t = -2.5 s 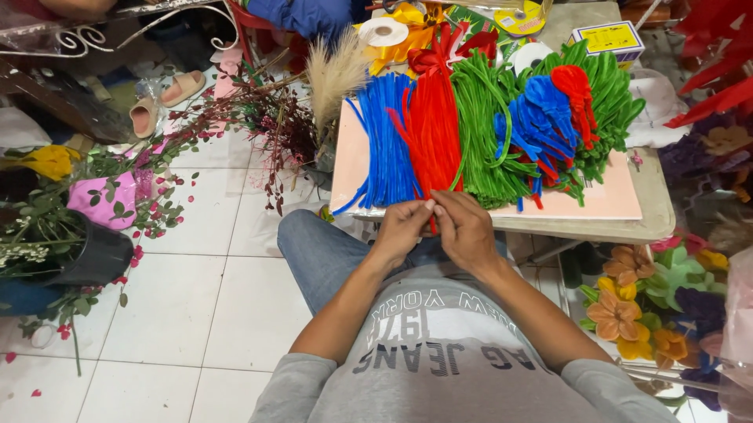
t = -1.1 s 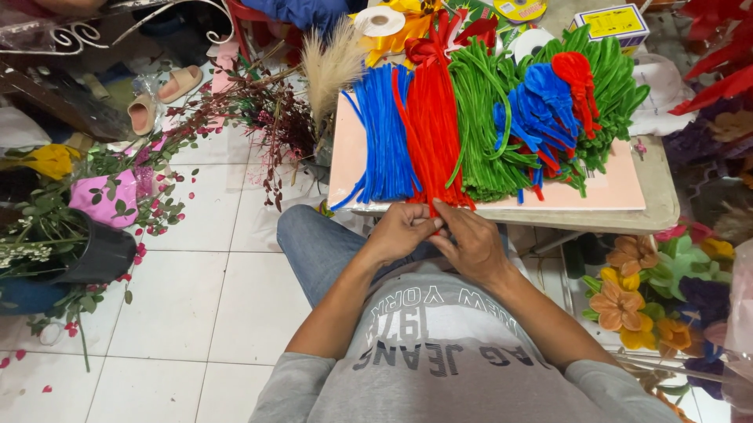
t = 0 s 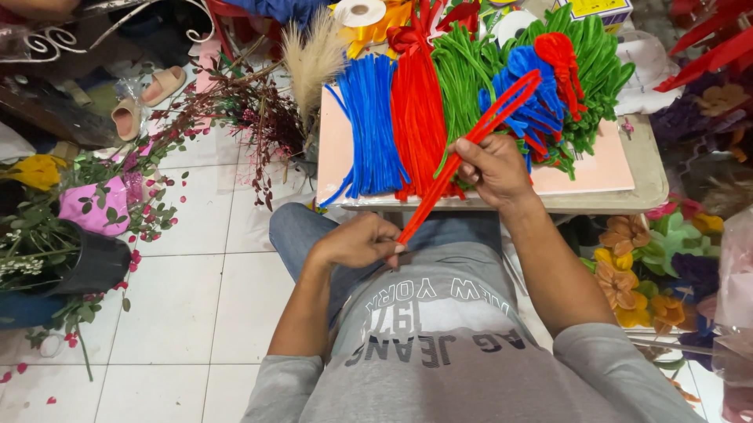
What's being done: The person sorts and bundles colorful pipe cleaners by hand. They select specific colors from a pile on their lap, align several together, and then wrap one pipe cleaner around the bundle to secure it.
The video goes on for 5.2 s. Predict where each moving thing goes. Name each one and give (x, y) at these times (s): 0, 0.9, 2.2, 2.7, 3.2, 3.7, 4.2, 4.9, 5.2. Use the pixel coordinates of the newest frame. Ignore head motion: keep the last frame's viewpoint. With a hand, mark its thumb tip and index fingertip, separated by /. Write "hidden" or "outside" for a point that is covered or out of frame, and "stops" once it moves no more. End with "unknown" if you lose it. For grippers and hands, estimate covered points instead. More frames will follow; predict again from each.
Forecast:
red pipe cleaner: (468, 143) (468, 142) (419, 190) (414, 187) (412, 211) (413, 203) (423, 202) (417, 184) (435, 180)
left hand: (399, 250)/(406, 256) (422, 181)/(426, 178) (419, 159)/(421, 158) (400, 190)/(410, 188) (400, 215)/(401, 222) (410, 213)/(415, 198) (413, 209)/(422, 207) (406, 184)/(413, 182) (417, 170)/(424, 171)
right hand: (459, 143)/(452, 149) (438, 149)/(443, 163) (422, 146)/(409, 145) (436, 180)/(433, 184) (425, 213)/(432, 219) (436, 206)/(444, 212) (441, 200)/(452, 206) (426, 183)/(419, 183) (429, 140)/(418, 144)

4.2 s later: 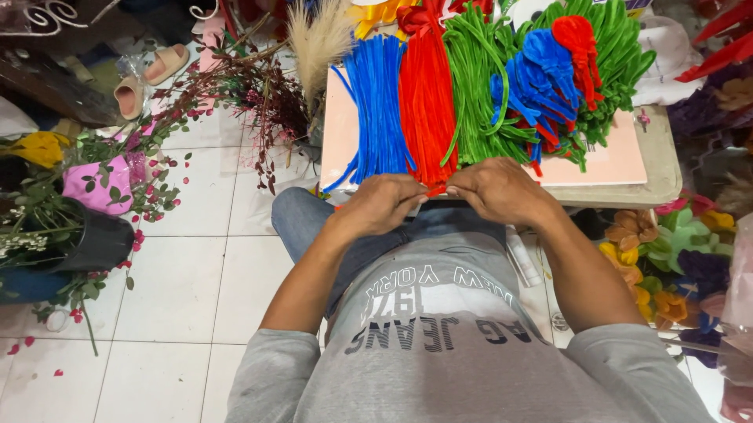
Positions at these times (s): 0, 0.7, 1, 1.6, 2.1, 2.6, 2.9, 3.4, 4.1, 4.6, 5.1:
red pipe cleaner: (433, 192) (427, 173) (447, 169) (422, 157) (399, 141) (400, 144) (400, 144) (402, 141) (423, 164) (435, 159) (446, 184)
left hand: (422, 198)/(432, 197) (416, 172)/(423, 171) (428, 159)/(436, 160) (425, 156)/(430, 165) (399, 124)/(409, 132) (396, 127)/(404, 127) (395, 128)/(404, 124) (403, 130)/(410, 131) (377, 136)/(382, 144) (416, 141)/(414, 141) (440, 173)/(441, 177)
right hand: (451, 191)/(463, 197) (437, 173)/(429, 172) (442, 128)/(430, 131) (420, 119)/(405, 115) (418, 164)/(403, 167) (422, 162)/(418, 168) (417, 167)/(413, 170) (415, 168)/(402, 178) (450, 179)/(450, 200) (462, 181)/(464, 201) (437, 204)/(448, 146)

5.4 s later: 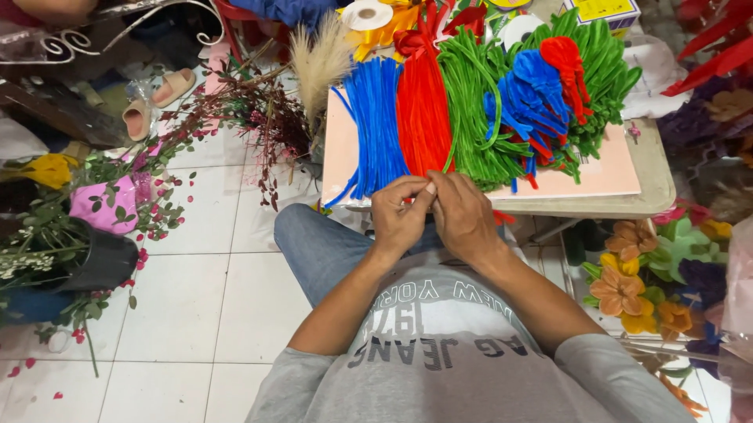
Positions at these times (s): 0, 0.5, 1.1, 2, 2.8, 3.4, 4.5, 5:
red pipe cleaner: (431, 202) (441, 222) (439, 217) (437, 210) (383, 159) (414, 211) (425, 161) (396, 146)
folded red pipe cleaner: hidden hidden hidden (448, 228) (475, 197) (443, 191) (497, 171) (442, 206)
left hand: (433, 186)/(439, 190) (435, 220)/(435, 225) (443, 231)/(424, 244) (428, 198)/(427, 198) (376, 162)/(377, 162) (411, 173)/(411, 175) (373, 171)/(380, 170) (383, 152)/(388, 148)
right hand: (433, 195)/(427, 174) (443, 230)/(457, 234) (441, 241)/(459, 248) (429, 211)/(432, 192) (453, 199)/(452, 187) (417, 198)/(419, 194) (481, 184)/(480, 181) (415, 195)/(414, 192)

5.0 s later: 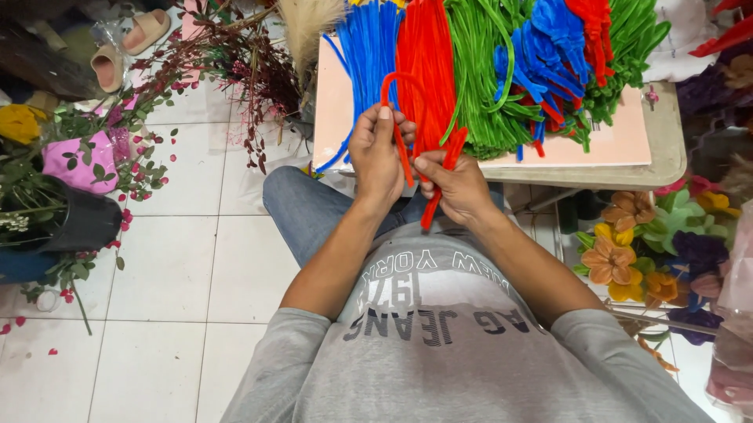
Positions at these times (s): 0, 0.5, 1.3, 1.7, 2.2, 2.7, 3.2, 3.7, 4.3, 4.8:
red pipe cleaner: (398, 106) (397, 103) (387, 119) (399, 128) (406, 136) (405, 142) (423, 145) (436, 165) (449, 173) (443, 187)
folded red pipe cleaner: (445, 174) (441, 174) (433, 189) (454, 180) (481, 168) (474, 177) (494, 170) (511, 174) (530, 172) (509, 170)
left hand: (383, 112)/(388, 108) (380, 110)/(386, 107) (380, 111)/(382, 106) (386, 111)/(388, 96) (366, 126)/(374, 116) (362, 122)/(371, 110) (385, 137)/(387, 119) (389, 158)/(394, 153) (403, 168)/(400, 170) (405, 184)/(397, 187)
right hand: (416, 160)/(415, 157) (413, 159)/(412, 159) (404, 174)/(408, 170) (426, 169)/(430, 166) (451, 159)/(454, 156) (441, 171)/(445, 164) (462, 166)/(464, 161) (477, 181)/(479, 174) (493, 181)/(495, 176) (482, 191)/(480, 187)

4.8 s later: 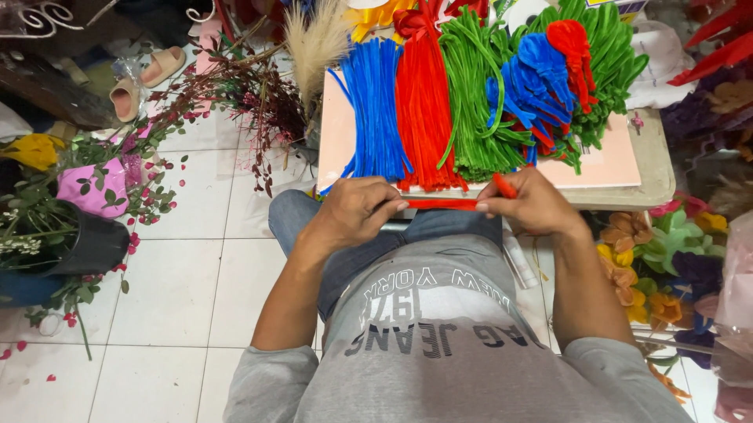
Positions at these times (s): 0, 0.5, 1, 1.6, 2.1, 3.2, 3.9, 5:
red pipe cleaner: (442, 204) (425, 211) (433, 227) (382, 186) (394, 207) (396, 205) (381, 193) (398, 196)
folded red pipe cleaner: (505, 188) (426, 228) (451, 212) (432, 216) (456, 173) (452, 154) (426, 182) (424, 176)
left hand: (406, 201)/(398, 204) (420, 210)/(414, 214) (429, 207)/(434, 198) (340, 145)/(352, 149) (433, 191)/(427, 175) (432, 180)/(430, 169) (409, 188)/(421, 178) (427, 170)/(432, 169)
right hand: (480, 208)/(478, 204) (440, 226)/(420, 214) (422, 215)/(425, 237) (412, 218)/(409, 235) (457, 133)/(420, 132) (436, 166)/(435, 162) (428, 178)/(432, 159) (423, 152)/(410, 151)

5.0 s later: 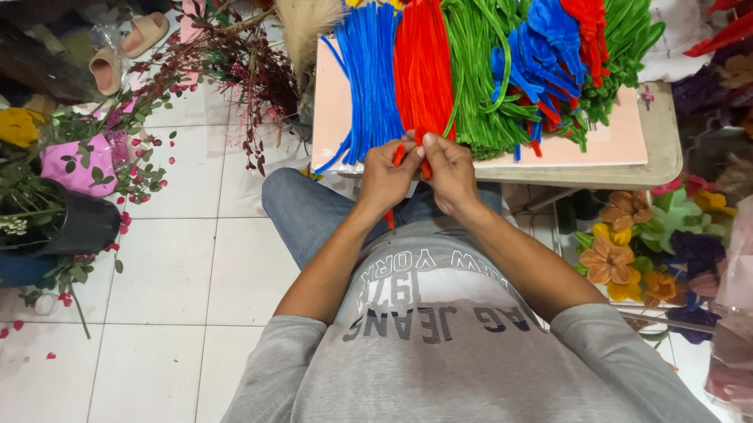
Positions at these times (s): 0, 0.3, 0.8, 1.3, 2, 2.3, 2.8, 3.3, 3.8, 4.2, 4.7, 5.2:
red pipe cleaner: (395, 176) (392, 173) (388, 161) (395, 162) (398, 192) (379, 164) (421, 160) (458, 143) (479, 132) (479, 126) (469, 142) (465, 136)
folded red pipe cleaner: (422, 155) (421, 147) (421, 178) (423, 160) (426, 171) (425, 167) (420, 191) (403, 182) (444, 152) (447, 146) (442, 169) (435, 156)
left hand: (426, 149)/(431, 149) (423, 155)/(424, 160) (417, 157)/(418, 163) (419, 150)/(423, 154) (430, 167)/(430, 177) (398, 143)/(413, 157) (425, 142)/(429, 129) (412, 146)/(423, 163) (433, 162)/(431, 190) (426, 165)/(431, 188) (400, 152)/(416, 158) (428, 164)/(433, 161)
right hand: (422, 130)/(408, 129) (430, 151)/(414, 138) (431, 162)/(416, 164) (422, 167)/(420, 132) (428, 176)/(432, 200) (426, 176)/(425, 192) (414, 169)/(420, 184) (433, 143)/(431, 126) (461, 125)/(450, 131) (466, 123)/(455, 132) (471, 124)/(462, 136) (450, 140)/(444, 134)

